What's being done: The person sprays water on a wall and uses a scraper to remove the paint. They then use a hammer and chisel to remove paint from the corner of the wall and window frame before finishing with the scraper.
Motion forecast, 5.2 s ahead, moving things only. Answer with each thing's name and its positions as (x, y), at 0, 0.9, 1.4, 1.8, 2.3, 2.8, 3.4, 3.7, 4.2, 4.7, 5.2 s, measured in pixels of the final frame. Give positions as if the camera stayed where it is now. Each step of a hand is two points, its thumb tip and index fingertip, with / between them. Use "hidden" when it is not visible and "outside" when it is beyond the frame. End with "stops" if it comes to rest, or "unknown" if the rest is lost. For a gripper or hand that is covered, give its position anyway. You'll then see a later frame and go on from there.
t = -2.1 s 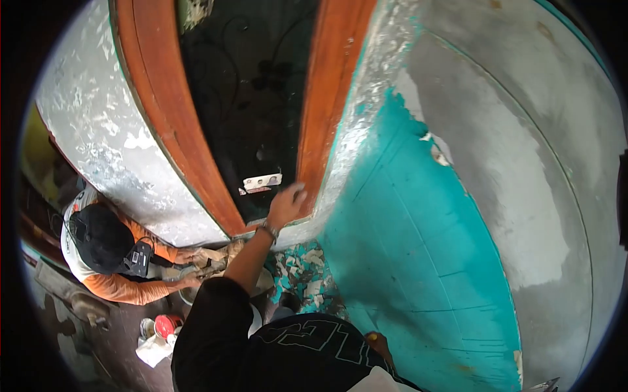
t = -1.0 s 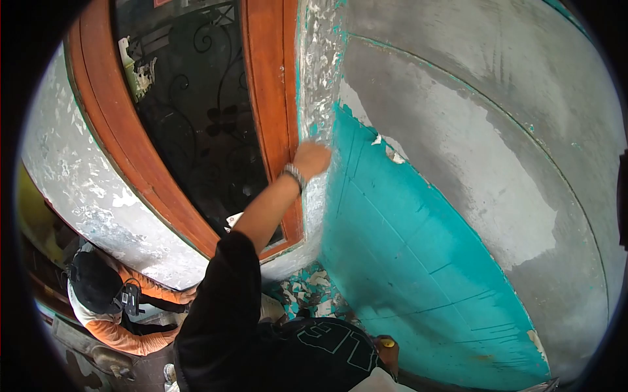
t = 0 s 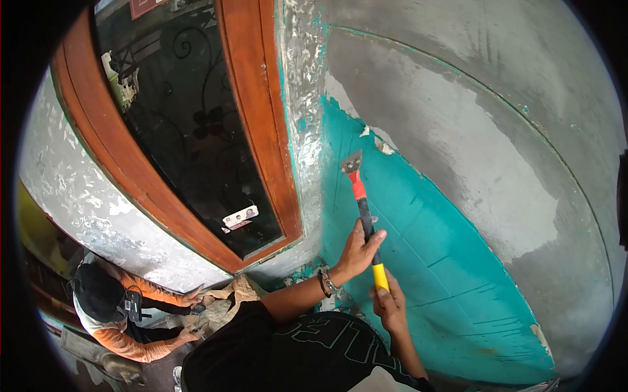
long paint scraper with yellow, black and red handle: (367, 222) (407, 260) (400, 238) (387, 217) (385, 210) (420, 198) (421, 156) (382, 93) (351, 58) (319, 63) (319, 46)
left hand: (381, 230)/(375, 223) (366, 127)/(359, 130) (353, 213)/(357, 202) (396, 198)/(379, 170) (394, 195)/(381, 172) (402, 160)/(410, 170) (390, 135)/(405, 149) (386, 163)/(411, 178) (292, 298)/(285, 298) (280, 310)/(275, 307) (277, 304)/(271, 305)
right hand: (380, 290)/(381, 268) (401, 319)/(407, 299) (401, 298)/(403, 276) (390, 273)/(398, 248) (389, 278)/(400, 247) (451, 292)/(465, 265) (495, 218)/(506, 179) (406, 27)/(408, 40) outside (279, 21)/(305, 14) (286, 4)/(311, 4)

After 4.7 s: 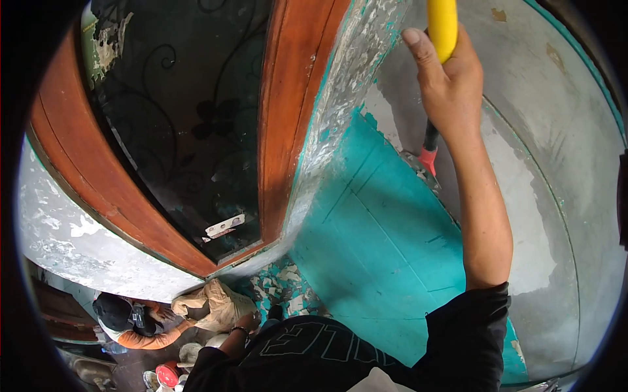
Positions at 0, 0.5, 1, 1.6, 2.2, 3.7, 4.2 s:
long paint scraper with yellow, black and red handle: (436, 106) (429, 77) (379, 61) (387, 60) (397, 53) (395, 62) (380, 58)
right hand: (414, 27)/(432, 30) (418, 6)/(433, 19) outside outside/(376, 4) outside/(384, 1) (356, 8)/(381, 12) (341, 5)/(364, 6)

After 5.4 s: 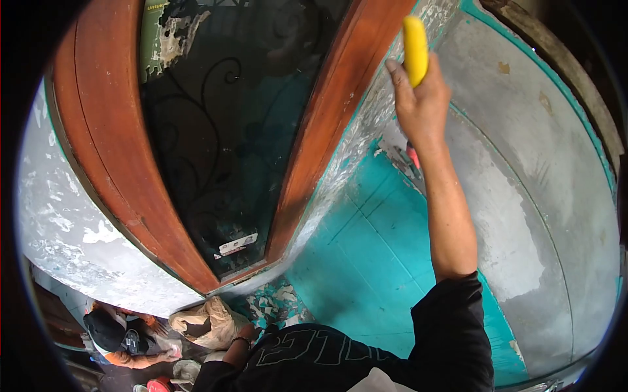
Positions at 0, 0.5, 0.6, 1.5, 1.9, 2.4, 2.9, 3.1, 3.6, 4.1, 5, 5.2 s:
long paint scraper with yellow, black and red handle: (415, 113) (413, 101) (413, 99) (407, 94) (403, 95) (405, 99) (390, 100) (455, 108) (447, 167) (430, 198) (450, 190) (448, 183)
left hand: (261, 328)/(253, 328) (262, 331)/(251, 331) (259, 332)/(250, 332) (259, 331)/(251, 330) (261, 328)/(253, 327) (258, 329)/(251, 328) (261, 327)/(252, 327) (258, 328)/(250, 327) (393, 204)/(392, 171) (420, 182)/(414, 176) (444, 164)/(428, 164) (444, 155)/(428, 156)
right hand: (384, 64)/(403, 67) (389, 54)/(406, 58) (394, 49)/(409, 55) (389, 41)/(403, 44) (384, 43)/(402, 47) (389, 48)/(403, 53) (375, 47)/(386, 52) (468, 63)/(468, 73) (479, 170)/(484, 175) (468, 257)/(451, 237) (491, 235)/(481, 229) (492, 224)/(482, 219)

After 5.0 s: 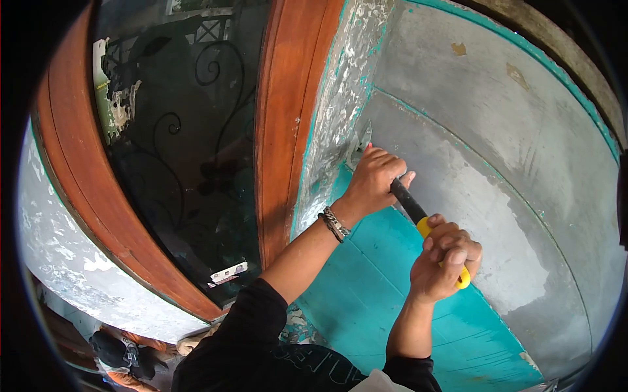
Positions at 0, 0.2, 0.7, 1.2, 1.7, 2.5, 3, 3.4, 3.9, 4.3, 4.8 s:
long paint scraper with yellow, black and red handle: (409, 204) (405, 195) (429, 190) (434, 166) (430, 191) (397, 272) (377, 235) (376, 236) (380, 232) (384, 231) (380, 238)
left hand: (408, 173)/(390, 177) (407, 164)/(388, 168) (422, 157)/(409, 161) (426, 142)/(410, 143) (425, 166)/(407, 168) (407, 249)/(391, 249) (383, 212)/(369, 212) (382, 211)/(369, 209) (383, 206)/(369, 207) (385, 206)/(373, 207) (385, 219)/(373, 217)
right hand: (454, 253)/(445, 246) (451, 240)/(442, 233) (489, 231)/(477, 227) (500, 198)/(490, 198) (493, 240)/(480, 233) (401, 324)/(403, 317) (388, 273)/(389, 270) (385, 272)/(386, 268) (392, 262)/(393, 259) (403, 260)/(402, 257) (397, 274)/(398, 265)

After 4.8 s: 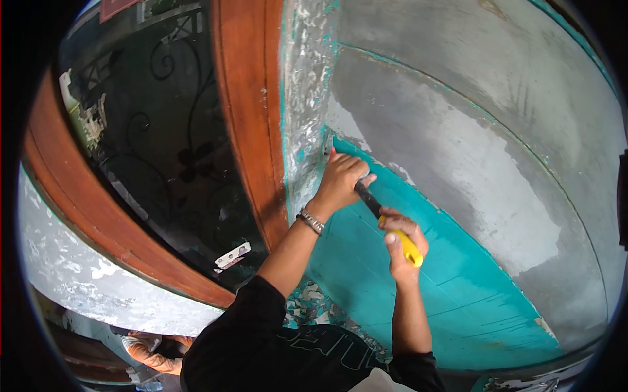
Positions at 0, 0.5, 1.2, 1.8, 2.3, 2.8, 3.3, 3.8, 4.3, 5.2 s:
long paint scraper with yellow, black and red handle: (369, 199) (415, 272) (471, 314) (444, 274) (528, 269) (533, 207) (539, 203) (524, 200) (529, 200) (582, 267)
left hand: (375, 178)/(360, 178) (424, 256)/(420, 257) (480, 301)/(474, 302) (448, 248)/(438, 248) (488, 249)/(493, 225) (371, 211)/(360, 204) (305, 315)/(296, 303) (295, 319)/(287, 309) (292, 325)/(285, 315) (293, 318)/(285, 310)
right hand: (388, 236)/(389, 226) (419, 339)/(425, 322) (472, 360)/(477, 342) (462, 321)/(471, 295) (579, 278)/(572, 247) (565, 172)/(542, 155) (533, 152)/(530, 143) (516, 164)/(525, 149) (521, 163)/(528, 140) (600, 244)/(589, 225)

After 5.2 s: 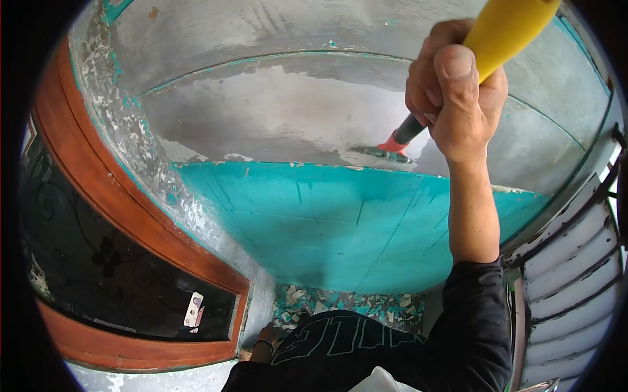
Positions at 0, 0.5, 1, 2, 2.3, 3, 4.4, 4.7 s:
long paint scraper with yellow, black and red handle: (438, 103) (477, 111) (438, 119) (417, 122) (361, 103) (269, 102) (173, 116) (178, 147)
left hand: (282, 327)/(273, 324) (289, 327)/(279, 322) (291, 318)/(283, 315) (286, 326)/(276, 322) (285, 324)/(276, 322) (282, 330)/(275, 330) (282, 327)/(275, 327) (268, 310)/(263, 307)
right hand: (429, 52)/(410, 53) (474, 63)/(455, 62) (418, 73)/(415, 66) (396, 77)/(404, 73) (334, 43)/(343, 49) (228, 68)/(253, 61) (136, 97)/(155, 83) (163, 125)/(176, 117)

